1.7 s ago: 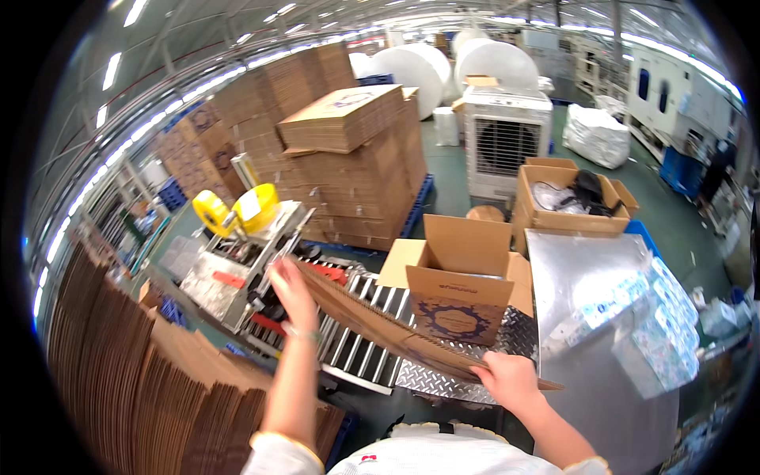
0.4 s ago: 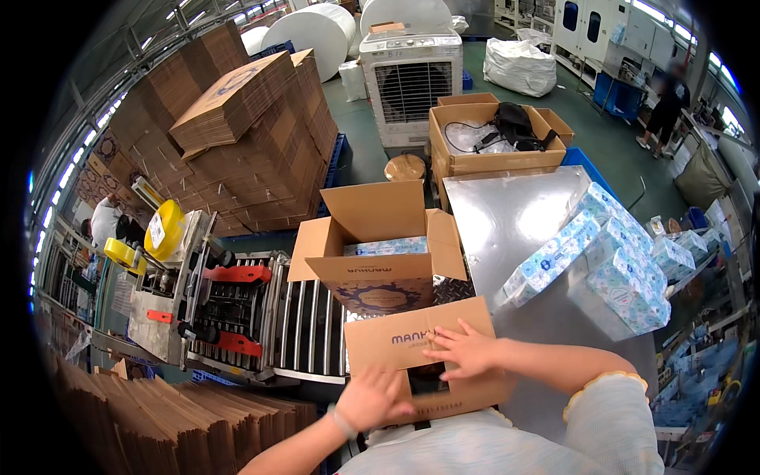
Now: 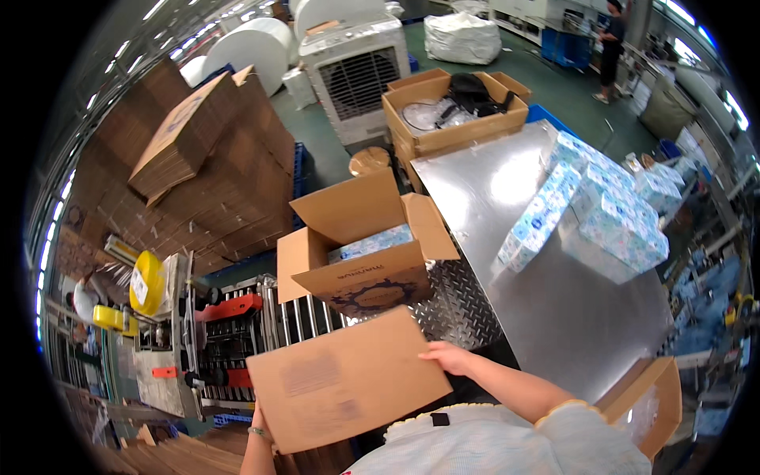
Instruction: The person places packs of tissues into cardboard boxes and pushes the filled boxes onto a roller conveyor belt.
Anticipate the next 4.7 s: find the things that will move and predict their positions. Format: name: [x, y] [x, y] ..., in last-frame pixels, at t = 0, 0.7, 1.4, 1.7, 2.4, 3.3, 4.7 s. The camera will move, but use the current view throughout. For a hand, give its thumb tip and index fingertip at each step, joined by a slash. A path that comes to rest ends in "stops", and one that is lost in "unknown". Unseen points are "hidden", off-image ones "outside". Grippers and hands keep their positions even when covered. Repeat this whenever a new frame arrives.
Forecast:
brown cardboard box: [350, 380] [439, 340] stops
blue floral tissue pack: [538, 217] [538, 217] [534, 202] [415, 251] [447, 375] [525, 348] hidden
blue floral tissue pack: [620, 237] [620, 237] [605, 267] [598, 239] [450, 340] [510, 325] hidden
blue floral tissue pack: [615, 199] [615, 199] [615, 199] [615, 199] [615, 199] [589, 272] [456, 371]
blue floral tissue pack: hidden hidden [652, 192] [652, 192] [652, 192] [625, 254] [435, 329]
left hand: [258, 390]/[281, 385] [340, 368]/[326, 360] [526, 209]/[507, 193] [422, 317]/[400, 271] [430, 368]/[425, 360] [537, 292]/[565, 264] [449, 362]/[441, 348]
right hand: [416, 356]/[412, 352] [509, 323]/[507, 297] [602, 302]/[625, 260] [589, 272]/[623, 228] [438, 349]/[433, 343] [601, 277]/[610, 268] [639, 381]/[649, 381]

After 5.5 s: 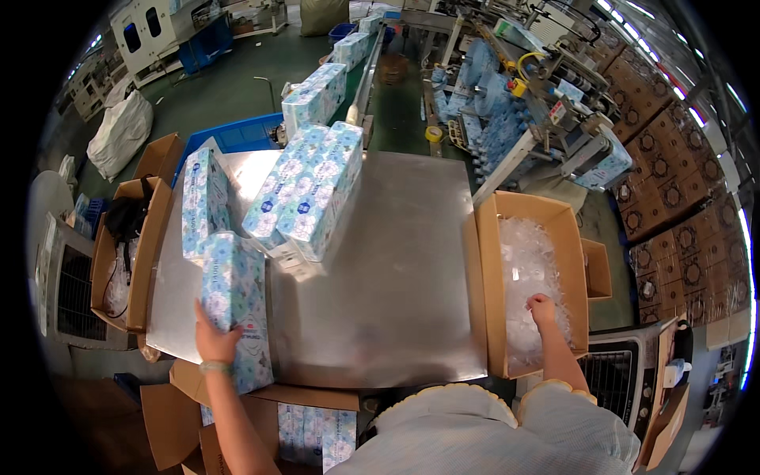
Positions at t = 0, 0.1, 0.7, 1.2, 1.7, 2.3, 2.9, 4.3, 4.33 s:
brown cardboard box: [285, 430] [285, 430] [285, 430] [285, 430] [285, 430] [285, 430] [285, 430] outside outside
blue floral tissue pack: [234, 309] [218, 325] outside [292, 465] [298, 474] [292, 468] hidden hidden hidden
blue floral tissue pack: [285, 184] [285, 184] [285, 184] [288, 296] [203, 267] [240, 227] stops
blue floral tissue pack: [327, 190] [327, 190] [327, 190] [327, 190] [327, 190] [347, 264] outside outside outside
small clear plastic piece: [530, 308] [531, 300] [254, 277] hidden hidden hidden hidden hidden hidden
left hand: [235, 333]/[192, 300] [218, 348]/[170, 317] outside [334, 444]/[296, 437] [334, 435]/[296, 430] [334, 440]/[297, 438] [343, 447]/[303, 446] outside outside
right hand: [527, 300]/[526, 302] [528, 294]/[527, 294] [250, 284]/[257, 273] [282, 328]/[269, 299] [229, 278]/[173, 286] [339, 277]/[345, 254] outside outside outside

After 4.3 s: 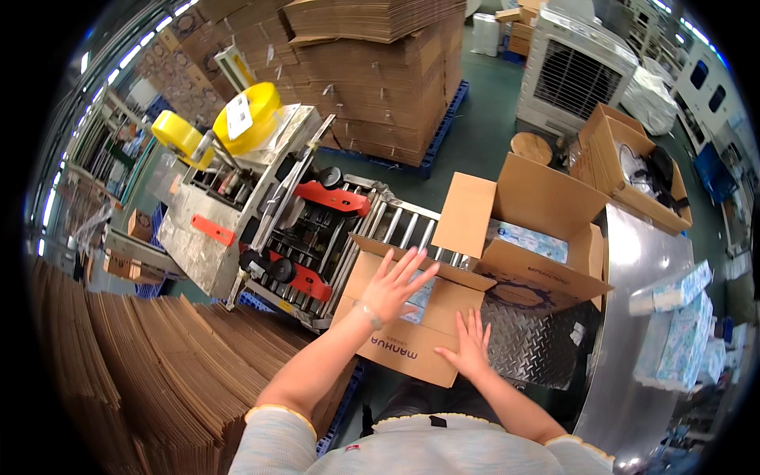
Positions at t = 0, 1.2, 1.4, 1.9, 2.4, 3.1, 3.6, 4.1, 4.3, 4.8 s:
brown cardboard box: [406, 315] [331, 217] [329, 222] [313, 230] hidden hidden hidden hidden hidden hidden
brown cardboard box: hidden hidden hidden hidden hidden [515, 382] [587, 400] [565, 391] [560, 395] [531, 354]
left hand: [418, 308]/[427, 268] [284, 312]/[268, 283] unknown
right hand: [439, 352]/[461, 312] [372, 213]/[389, 204] [374, 226]/[376, 233] [433, 315]/[430, 314] [485, 445]/[526, 366] [557, 382]/[555, 373] [563, 395]/[584, 357] [568, 407]/[560, 380] [592, 343]/[585, 329] [507, 379]/[505, 366]

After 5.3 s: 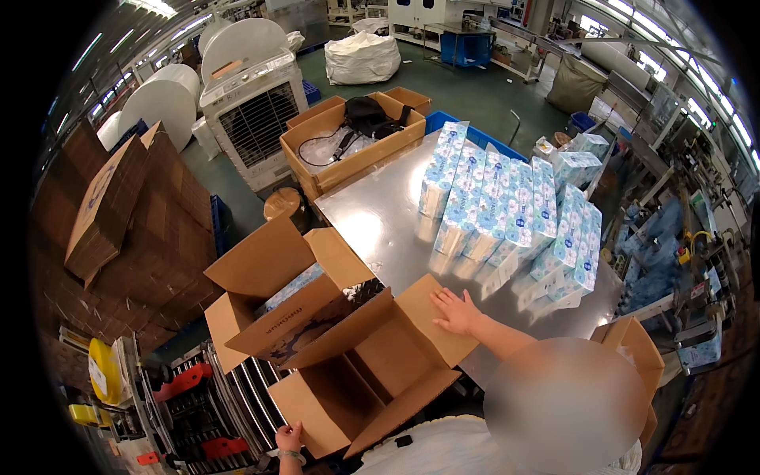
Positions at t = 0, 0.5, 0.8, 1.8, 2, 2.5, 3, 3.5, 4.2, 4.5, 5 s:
blue floral tissue pack: [460, 202] [460, 212] [456, 259] [405, 397] [417, 387] [415, 382] [415, 382] hidden hidden hidden hidden
blue floral tissue pack: [442, 166] [442, 166] [442, 166] [442, 166] [442, 166] [442, 166] [442, 166] [442, 166] [442, 166] [442, 166] [449, 220]
blue floral tissue pack: [489, 208] [489, 208] [490, 203] [378, 372] [388, 378] [403, 358] [403, 358] hidden hidden hidden hidden
blue floral tissue pack: [515, 214] [515, 214] [515, 214] [515, 214] [515, 214] [472, 190] [447, 242] [374, 422] [408, 392] stops
blue floral tissue pack: [543, 204] [543, 204] [543, 204] [543, 204] [543, 204] [498, 203] [514, 299] [344, 327] [365, 360] [374, 348] [374, 348]
left hand: [300, 424]/[294, 427] [430, 271]/[427, 251] [466, 283]/[441, 239] [395, 424]/[398, 400] [395, 417]/[396, 406] [485, 250]/[483, 226] [449, 246]/[426, 206] [396, 421]/[389, 393] [380, 386]/[369, 360] [459, 311]/[458, 326] [417, 256]/[426, 200]
right hand: [437, 320]/[434, 296] [439, 267]/[441, 238] [495, 211]/[509, 193] [380, 384]/[338, 383] [375, 395]/[358, 387] [483, 223]/[493, 202] [509, 327]/[526, 282] [430, 368]/[424, 317] [491, 311]/[490, 299] [599, 410]/[607, 409] [583, 432]/[590, 427]

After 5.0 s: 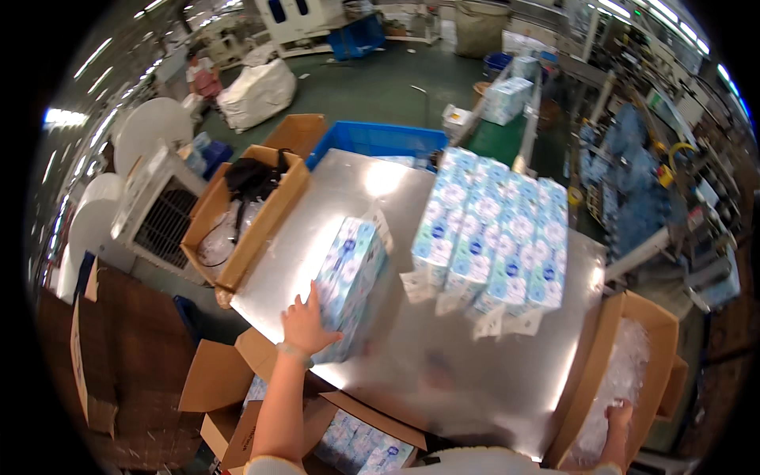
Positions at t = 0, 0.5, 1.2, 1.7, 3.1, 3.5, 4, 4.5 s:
brown cardboard box: [356, 439] [356, 439] [356, 439] [356, 439] outside outside outside outside
blue floral tissue pack: [347, 285] [206, 356] [367, 450] [363, 446] outside hidden hidden hidden
blue floral tissue pack: [442, 214] [442, 214] [430, 219] [375, 365] outside outside hidden hidden
small clear plastic piece: [615, 404] [437, 419] hidden hidden hidden hidden hidden hidden
left hand: [332, 337]/[309, 278] [225, 422]/[184, 389] [374, 469]/[342, 447] [378, 453]/[345, 441] outside outside outside outside
right hand: [607, 409]/[614, 400] [444, 413]/[445, 394] [411, 241]/[423, 199] [382, 379]/[340, 344] outside outside outside/[310, 465] outside/[247, 471]

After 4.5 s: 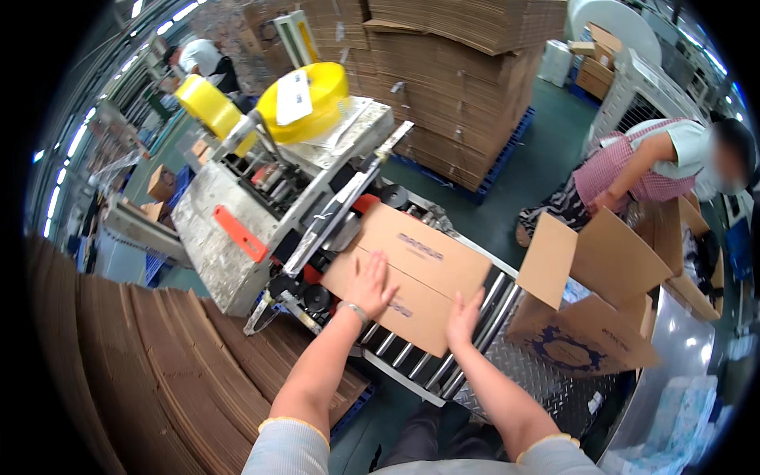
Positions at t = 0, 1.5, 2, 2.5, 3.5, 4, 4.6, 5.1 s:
brown cardboard box: [406, 277] outside hidden hidden hidden hidden hidden hidden
brown cardboard box: hidden hidden hidden outside outside [554, 457] [534, 443] [571, 430]
right hand: [456, 294]/[479, 284] [517, 431]/[517, 418] [535, 467]/[540, 442] outside outside/[609, 472] [598, 456]/[622, 443] [610, 424]/[610, 419] [528, 464]/[535, 439]

